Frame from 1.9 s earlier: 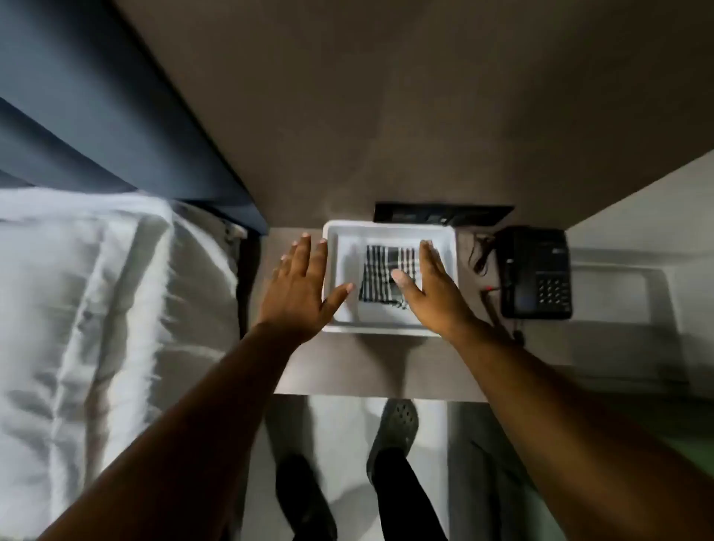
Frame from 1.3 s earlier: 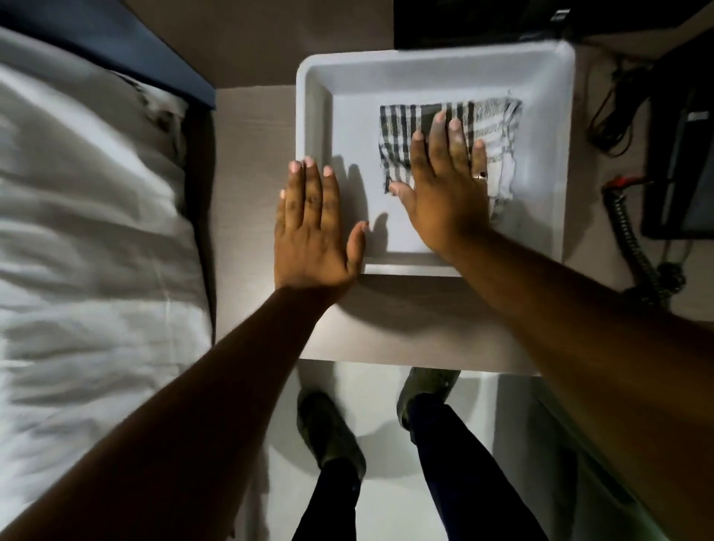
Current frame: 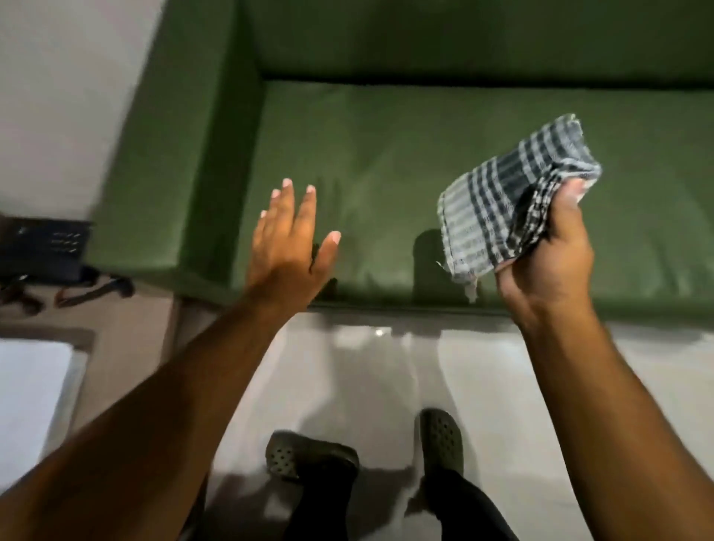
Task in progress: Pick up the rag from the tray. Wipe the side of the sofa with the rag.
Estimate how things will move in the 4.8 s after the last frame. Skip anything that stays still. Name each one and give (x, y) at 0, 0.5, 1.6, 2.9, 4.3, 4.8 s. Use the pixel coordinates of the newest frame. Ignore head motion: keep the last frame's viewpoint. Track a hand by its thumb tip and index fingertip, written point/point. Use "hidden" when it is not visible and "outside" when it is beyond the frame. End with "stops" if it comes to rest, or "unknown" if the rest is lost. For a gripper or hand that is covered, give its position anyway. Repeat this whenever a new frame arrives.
black and white checkered rag: (515, 201) outside outside outside (665, 342) (703, 353)
left hand: (333, 234)/(307, 194) (695, 327)/(686, 280) outside outside outside outside
right hand: (562, 177)/(520, 171) outside outside/(702, 329) outside (631, 328)/(638, 331) (641, 322)/(650, 331)

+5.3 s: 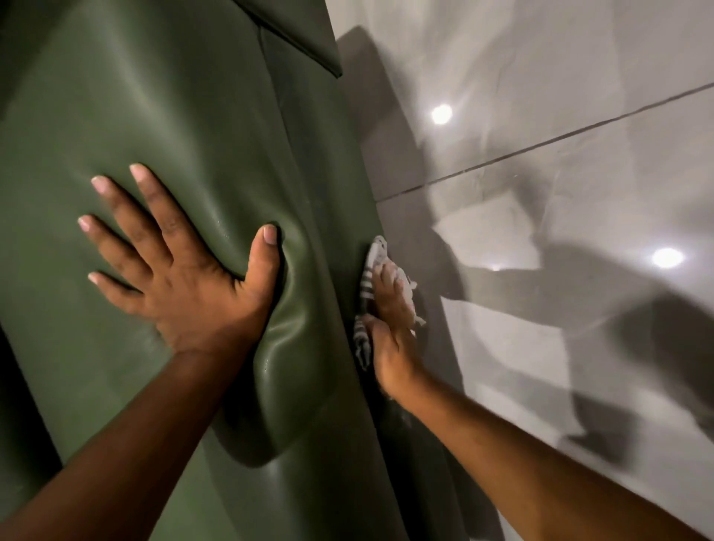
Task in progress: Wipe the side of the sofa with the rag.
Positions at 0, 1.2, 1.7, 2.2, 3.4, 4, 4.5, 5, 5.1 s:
black and white checkered rag: (382, 297) (313, 82) (354, 244) (431, 492) (370, 315) (380, 296) (365, 218) (355, 251) (360, 272)
left hand: (266, 217)/(131, 177) (265, 221)/(137, 175) (325, 451)/(233, 382) (326, 475)/(237, 431) (327, 469)/(235, 425) (300, 321)/(209, 221) (262, 212)/(150, 115) (266, 199)/(158, 118) (263, 198)/(159, 120)
right hand: (360, 311)/(366, 260) (298, 99)/(297, 58) (349, 271)/(344, 225) (418, 506)/(433, 446) (352, 349)/(351, 299) (354, 309)/(364, 259) (347, 222)/(358, 182) (336, 276)/(329, 234) (348, 306)/(339, 265)

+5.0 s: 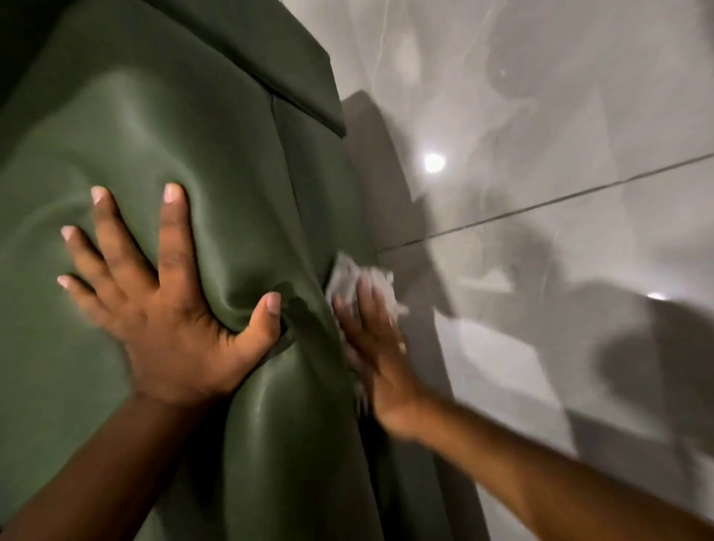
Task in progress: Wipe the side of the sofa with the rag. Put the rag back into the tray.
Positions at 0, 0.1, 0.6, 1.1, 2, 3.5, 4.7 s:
black and white checkered rag: (361, 315) (365, 335) (329, 147) (384, 342) outside hidden hidden
left hand: (276, 273)/(167, 187) (273, 271)/(168, 188) (276, 273)/(167, 183) (278, 286)/(160, 201) outside unknown
right hand: (341, 341)/(334, 295) (352, 373)/(343, 327) (307, 138)/(326, 118) (365, 344)/(379, 300) outside unknown

